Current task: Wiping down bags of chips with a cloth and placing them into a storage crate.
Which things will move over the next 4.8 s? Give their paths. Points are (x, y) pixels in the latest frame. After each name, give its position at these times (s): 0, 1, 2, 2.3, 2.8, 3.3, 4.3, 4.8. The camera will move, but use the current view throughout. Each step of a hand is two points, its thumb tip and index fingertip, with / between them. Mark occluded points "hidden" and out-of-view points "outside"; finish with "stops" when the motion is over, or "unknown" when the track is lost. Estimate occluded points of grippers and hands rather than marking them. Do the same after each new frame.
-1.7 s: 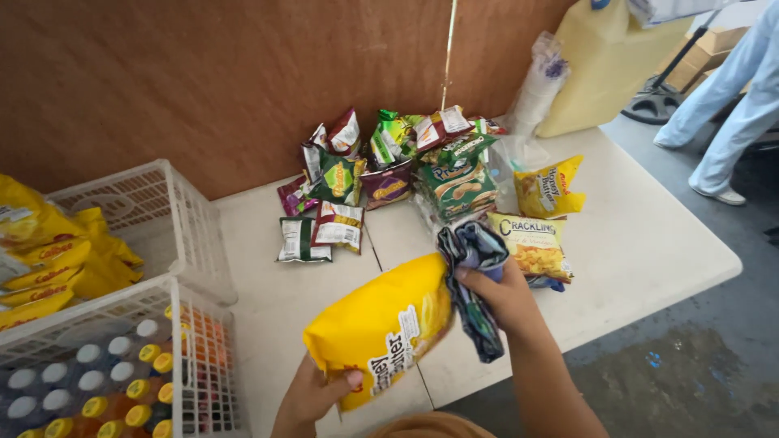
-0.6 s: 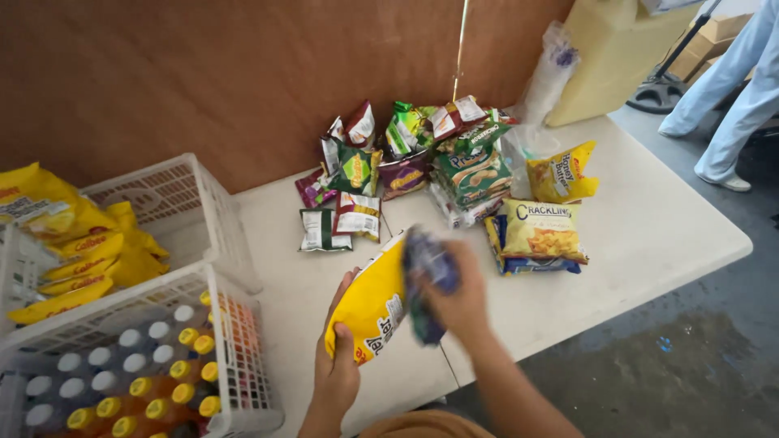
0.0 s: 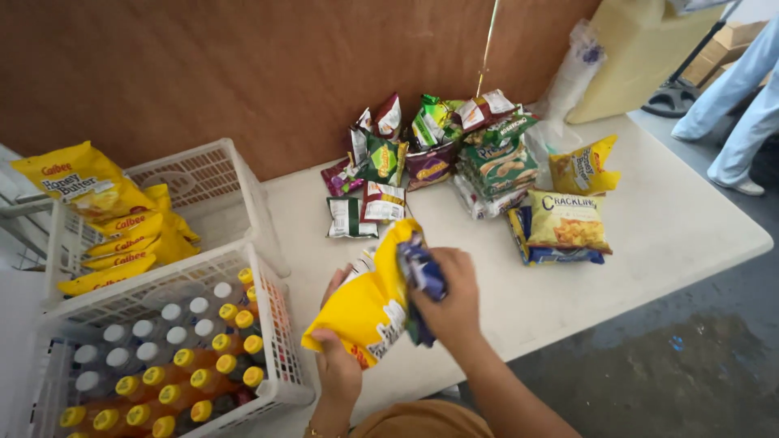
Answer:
large yellow Honey Butter chip bag: (368, 302) (404, 271) (380, 240) (368, 256) (381, 266) (449, 307) (391, 257) (402, 252)
blue patterned cloth: (421, 285) (395, 316) (409, 294) (437, 253) (482, 257) (523, 240) (409, 273) (388, 305)
left hand: (312, 332)/(340, 274) (342, 306)/(369, 266) (313, 294)/(348, 264) (296, 299)/(326, 272) (269, 334)/(333, 269) (379, 292)/(398, 290) (393, 295)/(370, 259) (398, 300)/(365, 256)
right hand: (415, 292)/(424, 253) (395, 327)/(392, 290) (406, 303)/(406, 265) (425, 264)/(444, 207) (467, 255)/(464, 219) (498, 241)/(505, 242) (400, 277)/(402, 241) (388, 310)/(383, 276)

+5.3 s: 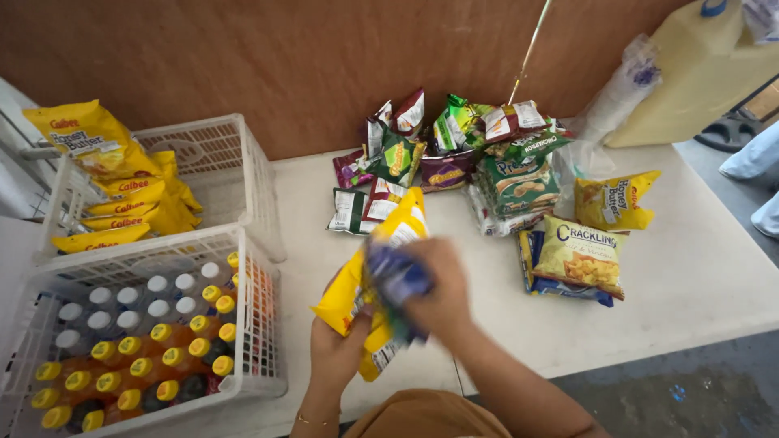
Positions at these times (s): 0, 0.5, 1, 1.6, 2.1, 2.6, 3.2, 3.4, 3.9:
large yellow Honey Butter chip bag: (370, 277) (364, 275) (355, 269) (349, 266) (374, 274) (398, 319) (413, 331) (376, 287) (380, 261)
blue patterned cloth: (397, 285) (422, 266) (439, 263) (450, 260) (450, 274) (509, 302) (528, 311) (535, 256) (371, 344)
left hand: (370, 310)/(355, 271) (353, 303)/(348, 292) (331, 299)/(314, 281) (323, 303)/(310, 281) (364, 323)/(344, 278) (311, 404)/(374, 288) (345, 309)/(373, 302) (313, 315)/(311, 269) (359, 307)/(339, 270)
right hand: (389, 281)/(398, 250) (426, 267)/(426, 239) (437, 265)/(445, 236) (451, 258)/(459, 233) (444, 273)/(463, 218) (481, 296)/(477, 261) (483, 301)/(477, 293) (542, 243)/(569, 209) (374, 354)/(364, 314)

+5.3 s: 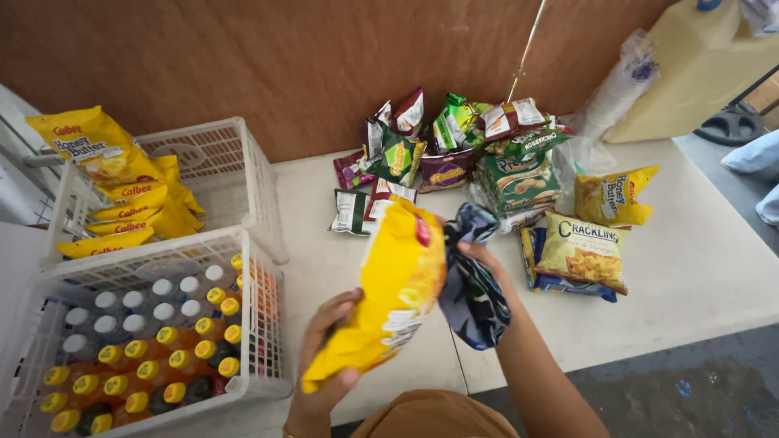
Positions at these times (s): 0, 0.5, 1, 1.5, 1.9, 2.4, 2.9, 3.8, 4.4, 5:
large yellow Honey Butter chip bag: (385, 292) (384, 292) (383, 284) (381, 274) (376, 299) (368, 276) (365, 301) (366, 280) (328, 293) (380, 279)
blue patterned cloth: (472, 280) (450, 290) (398, 306) (376, 329) (426, 266) (364, 338) (401, 278) (369, 325) (421, 292) (480, 268)
left hand: (363, 370)/(350, 305) (385, 319)/(365, 281) (377, 316)/(368, 288) (370, 317)/(354, 284) (371, 316)/(360, 303) (335, 310)/(343, 274) (331, 321)/(344, 289) (322, 319)/(346, 294) (240, 367)/(269, 299) (289, 319)/(289, 274)
right hand: (458, 249)/(428, 222) (431, 281)/(448, 220) (387, 308)/(394, 275) (363, 336)/(373, 302) (427, 270)/(429, 239) (363, 349)/(362, 315) (397, 284)/(402, 248) (369, 331)/(368, 294) (418, 275)/(418, 255) (475, 252)/(477, 234)

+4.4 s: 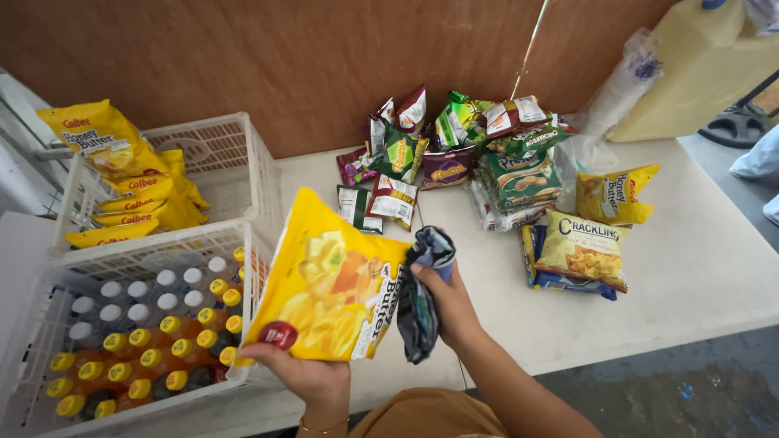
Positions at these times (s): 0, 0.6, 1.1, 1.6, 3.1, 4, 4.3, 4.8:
large yellow Honey Butter chip bag: (331, 287) (383, 276) (384, 279) (385, 266) (406, 261) (357, 260) (388, 278) (436, 352)
blue patterned cloth: (424, 290) (483, 266) (437, 272) (415, 282) (388, 318) (452, 288) (471, 295) (526, 285)
left hand: (244, 356)/(273, 292) (292, 311)/(293, 268) (360, 296)/(361, 272) (364, 305)/(370, 283) (384, 311)/(374, 271) (293, 316)/(305, 285) (305, 353)/(325, 261) (368, 311)/(402, 313)
right hand: (420, 272)/(421, 253) (477, 250)/(480, 233) (431, 273)/(441, 233) (407, 279)/(414, 249) (371, 321)/(377, 284) (449, 248)/(434, 243) (466, 248)/(450, 229) (498, 305)/(485, 298)

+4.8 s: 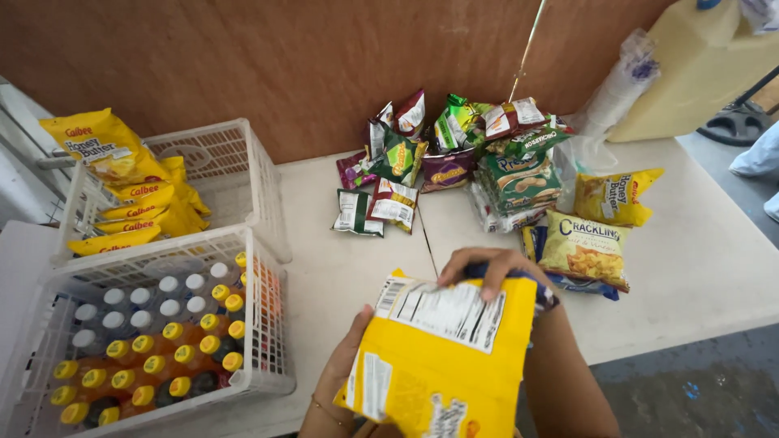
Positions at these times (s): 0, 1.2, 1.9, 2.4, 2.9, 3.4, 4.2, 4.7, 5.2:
large yellow Honey Butter chip bag: (438, 353) (386, 286) (404, 267) (399, 288) (401, 303) (382, 263) (381, 292) (389, 289) (394, 278)
blue patterned cloth: (526, 285) (428, 279) (422, 317) (430, 316) (475, 263) (387, 346) (477, 267) (488, 270) (481, 286)
left hand: (369, 313)/(403, 314) (380, 323)/(364, 291) (402, 337)/(368, 283) (398, 339)/(382, 297) (389, 344)/(376, 314) (365, 332)/(334, 284) (356, 341)/(337, 313) (361, 336)/(342, 308) (376, 328)/(361, 301)
right hand: (498, 305)/(485, 298) (422, 275)/(429, 243) (403, 312)/(416, 280) (411, 319)/(420, 280) (470, 256)/(480, 222) (376, 344)/(377, 317) (474, 261)/(483, 228) (485, 263)/(497, 231) (476, 277)/(485, 247)

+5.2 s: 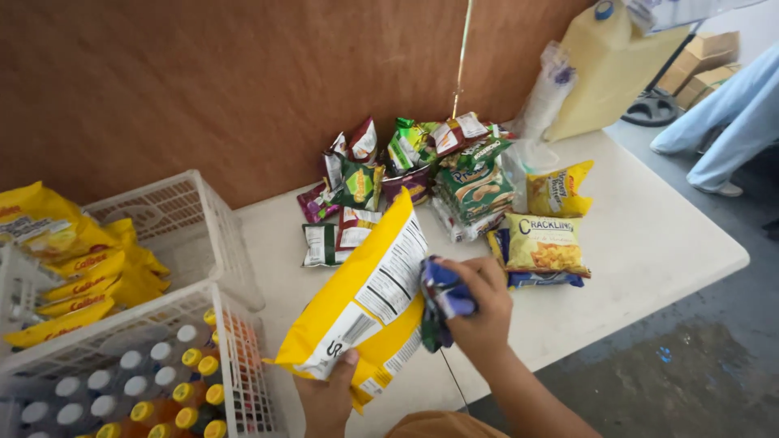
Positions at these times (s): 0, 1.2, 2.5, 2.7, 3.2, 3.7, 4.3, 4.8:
large yellow Honey Butter chip bag: (360, 304) (468, 332) (475, 302) (466, 312) (475, 304) (477, 303) (467, 295) (458, 282)
blue patterned cloth: (443, 299) (562, 324) (472, 345) (502, 328) (485, 337) (466, 352) (532, 291) (479, 316)
left hand: (349, 359)/(330, 334) (438, 357)/(432, 328) (457, 343)/(450, 286) (444, 347)/(447, 290) (446, 355)/(452, 291) (452, 356)/(453, 305) (435, 344)/(438, 290) (438, 337)/(437, 290)
right hand: (437, 291)/(440, 261) (559, 336)/(575, 295) (465, 343)/(473, 312) (500, 329)/(506, 296) (473, 339)/(484, 304) (454, 352)/(458, 320) (528, 294)/(539, 260) (464, 314)/(473, 281)

